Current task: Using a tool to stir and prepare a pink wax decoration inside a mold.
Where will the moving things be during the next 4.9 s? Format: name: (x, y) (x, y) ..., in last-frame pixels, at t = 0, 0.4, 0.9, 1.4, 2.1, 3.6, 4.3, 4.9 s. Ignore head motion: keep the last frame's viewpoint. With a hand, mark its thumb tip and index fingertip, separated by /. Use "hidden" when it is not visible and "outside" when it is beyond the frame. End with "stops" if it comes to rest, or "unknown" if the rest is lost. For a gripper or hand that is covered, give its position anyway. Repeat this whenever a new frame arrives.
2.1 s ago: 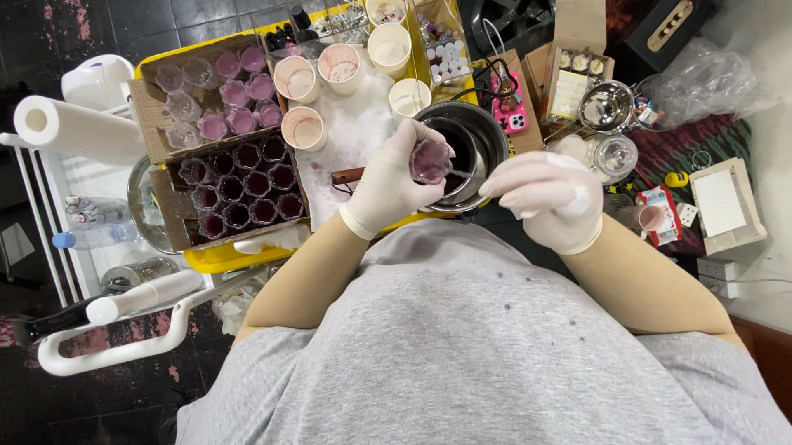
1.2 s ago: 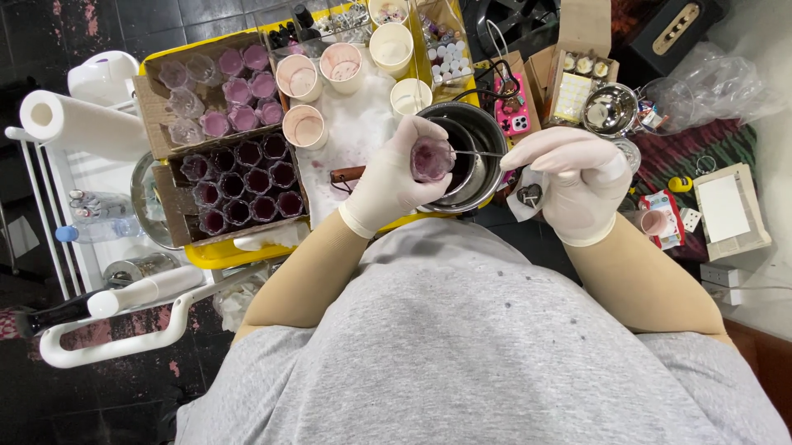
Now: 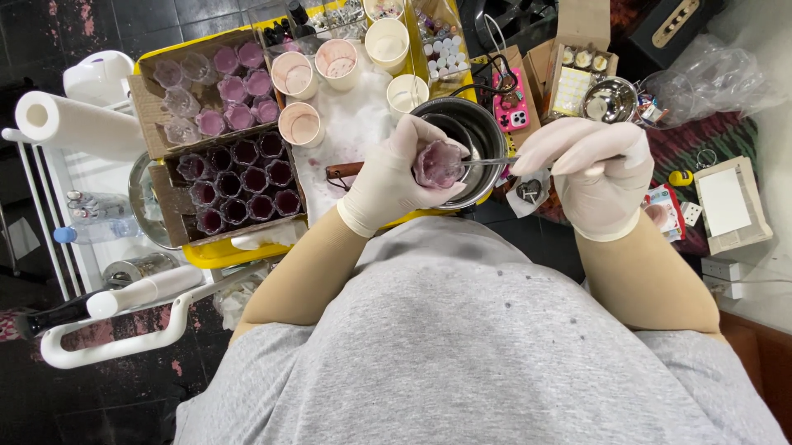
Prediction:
clear flower-shaped mold with pink wax: (438, 166) (441, 172) (439, 169) (436, 171) (428, 165) (420, 162) (430, 182) (426, 176)
thin metal stirring spatula: (497, 161) (490, 144) (492, 150) (488, 170) (465, 197) (456, 192) (484, 145) (484, 150)
left hand: (459, 184)/(436, 140) (450, 196)/(451, 155) (443, 195)/(444, 151) (443, 198)/(445, 157) (444, 188)/(434, 148) (441, 180)/(420, 140) (433, 208)/(448, 167) (431, 203)/(445, 160)
right hand: (585, 177)/(566, 164) (563, 147)/(545, 139) (564, 174)/(547, 158) (541, 197)/(529, 184) (484, 267)/(494, 232) (480, 252)/(489, 229) (578, 129)/(562, 116) (578, 134)/(559, 126)

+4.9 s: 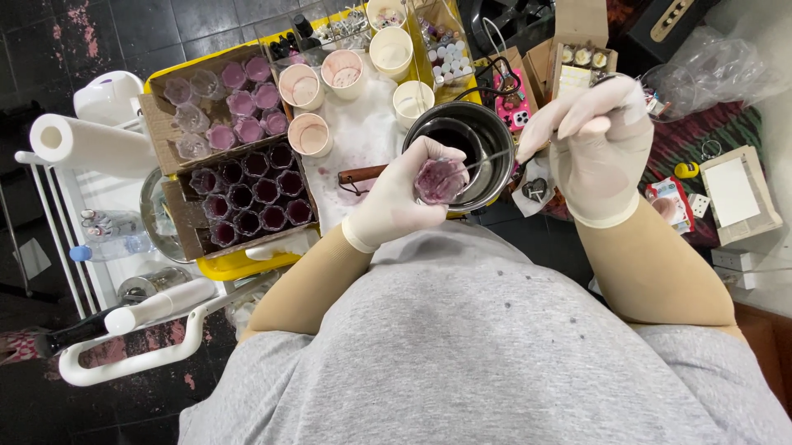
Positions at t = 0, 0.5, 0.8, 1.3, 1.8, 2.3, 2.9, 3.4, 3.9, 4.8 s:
clear flower-shaped mold with pink wax: (441, 180) (447, 182) (448, 181) (447, 179) (447, 177) (443, 173) (441, 172) (432, 168) (431, 167) (420, 163)
thin metal stirring spatula: (500, 153) (507, 151) (502, 156) (500, 174) (501, 160) (498, 167) (491, 174) (475, 184) (461, 193) (455, 189)
left hand: (446, 207)/(459, 164) (446, 209)/(463, 165) (448, 208)/(465, 163) (450, 204)/(463, 159) (449, 204)/(464, 159) (449, 196)/(454, 149) (451, 195)/(453, 150) (451, 180)/(433, 150) (453, 181)/(432, 145) (447, 169)/(418, 141)
right hand: (595, 134)/(574, 127) (604, 133)/(583, 118) (580, 164)/(562, 155) (550, 201)/(543, 185) (577, 180)/(559, 165) (566, 200)/(554, 181) (536, 212)/(533, 195) (503, 257)/(510, 221) (470, 257)/(480, 226) (465, 253)/(481, 233)

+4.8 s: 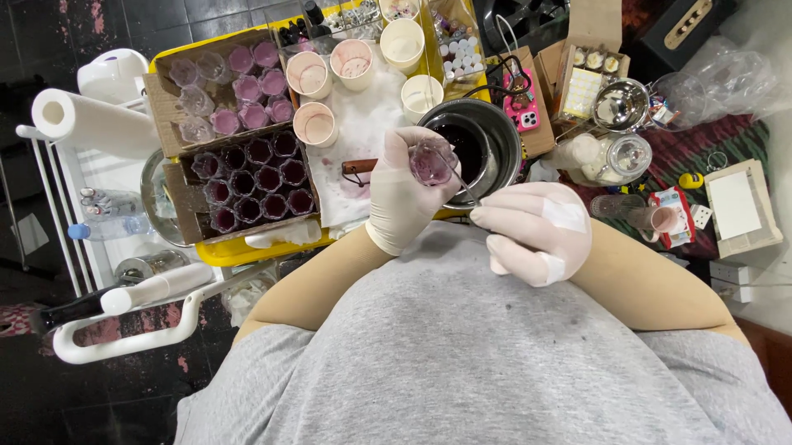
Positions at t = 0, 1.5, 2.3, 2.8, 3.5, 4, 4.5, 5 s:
clear flower-shaped mold with pink wax: (432, 162) (422, 174) (423, 168) (432, 179) (430, 178) (428, 184) (428, 179) (443, 166)
thin metal stirring spatula: (468, 190) (446, 209) (446, 209) (457, 211) (466, 207) (459, 204) (469, 205) (479, 200)
left hand: (459, 169)/(431, 139) (438, 188)/(427, 151) (442, 176)/(425, 142) (450, 191)/(437, 154) (452, 192)/(436, 151) (450, 186)/(429, 154) (454, 176)/(427, 149) (468, 165)/(441, 137)
right hand: (475, 256)/(493, 237) (457, 250)/(465, 248) (439, 265)/(454, 252) (464, 287)/(479, 253) (486, 264)/(496, 248) (466, 251)/(474, 253) (530, 254)/(526, 231) (507, 248)/(514, 240)

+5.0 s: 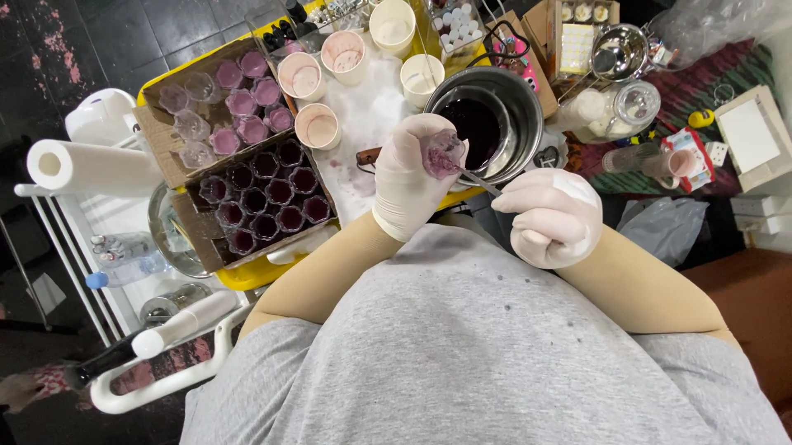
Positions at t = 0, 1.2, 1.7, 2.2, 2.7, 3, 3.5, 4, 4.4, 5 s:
clear flower-shaped mold with pink wax: (443, 155) (443, 125) (409, 130) (385, 154) (382, 156) stops
thin metal stirring spatula: (483, 183) (497, 126) (512, 115) (467, 116) (456, 116) (465, 115) (462, 117) (463, 113) (458, 107) (462, 112)
left hand: (467, 149)/(437, 127) (456, 126)/(426, 108) (428, 131)/(394, 116) (415, 152)/(367, 139) (416, 158)/(366, 141) (412, 160)/(365, 144) (416, 163)/(369, 145) stops
right hand: (517, 225)/(523, 216) (582, 82)/(562, 92) (630, 80)/(597, 88) (493, 84)/(480, 94) (481, 80)/(470, 86) (482, 68)/(469, 74) (477, 70)/(460, 67) (478, 64)/(463, 62) (475, 65)/(463, 65) (475, 74)/(461, 74)

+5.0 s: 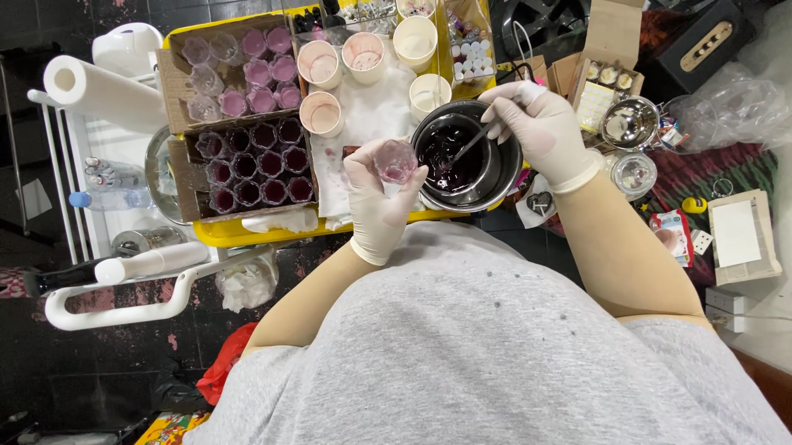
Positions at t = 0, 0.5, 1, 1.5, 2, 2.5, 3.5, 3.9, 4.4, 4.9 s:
clear flower-shaped mold with pink wax: (395, 163) (398, 162) (401, 153) (427, 146) (427, 146) (424, 146) (424, 151) (425, 161) (432, 169) (440, 181)
thin metal stirring spatula: (478, 136) (486, 127) (500, 124) (496, 133) (475, 177) (468, 179) (467, 183) (469, 186) (463, 176) (466, 160)
left hand: (424, 172)/(386, 145) (427, 172)/(388, 143) (425, 166)/(393, 128) (400, 137)/(433, 126) (398, 118)/(440, 129) (395, 118)/(440, 131) (400, 126)/(430, 136) (414, 138)/(432, 141) (413, 139)/(438, 152) (419, 145)/(447, 162)
right hand: (499, 103)/(485, 100) (540, 92)/(526, 88) (576, 80)/(550, 76) (650, 150)/(614, 127) (509, 235)/(513, 226) (492, 272)/(499, 238) (509, 278)/(503, 232) (504, 244)/(506, 221) (504, 225)/(504, 209) (514, 165)/(503, 153)

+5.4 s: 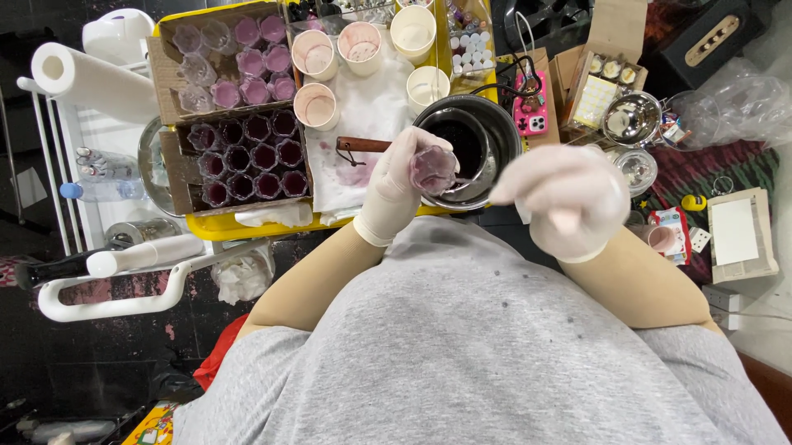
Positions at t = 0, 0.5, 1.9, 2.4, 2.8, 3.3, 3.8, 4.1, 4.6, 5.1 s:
clear flower-shaped mold with pink wax: (434, 169) (429, 148) (429, 151) (431, 168) (433, 168) (435, 169) (438, 177) (436, 179) (436, 165) (433, 152)
thin metal stirring spatula: (480, 180) (470, 187) (473, 184) (494, 132) (489, 143) (489, 153) (493, 139) (493, 144) (488, 139) (468, 187)
left hand: (415, 135)/(440, 149) (389, 127)/(433, 131) (393, 125)/(431, 136) (408, 125)/(433, 151) (410, 126)/(437, 156) (414, 126)/(438, 155) (425, 133)/(446, 172) (420, 132)/(443, 167) (406, 125)/(441, 147) (390, 124)/(435, 130)
right hand: (553, 211)/(533, 200) (477, 289)/(490, 251) (513, 266)/(512, 223) (610, 113)/(580, 99) (579, 137)/(560, 123) (589, 148)/(554, 138) (597, 94)/(569, 100) (601, 107)/(570, 111) (599, 139)/(572, 123) (483, 273)/(497, 232)

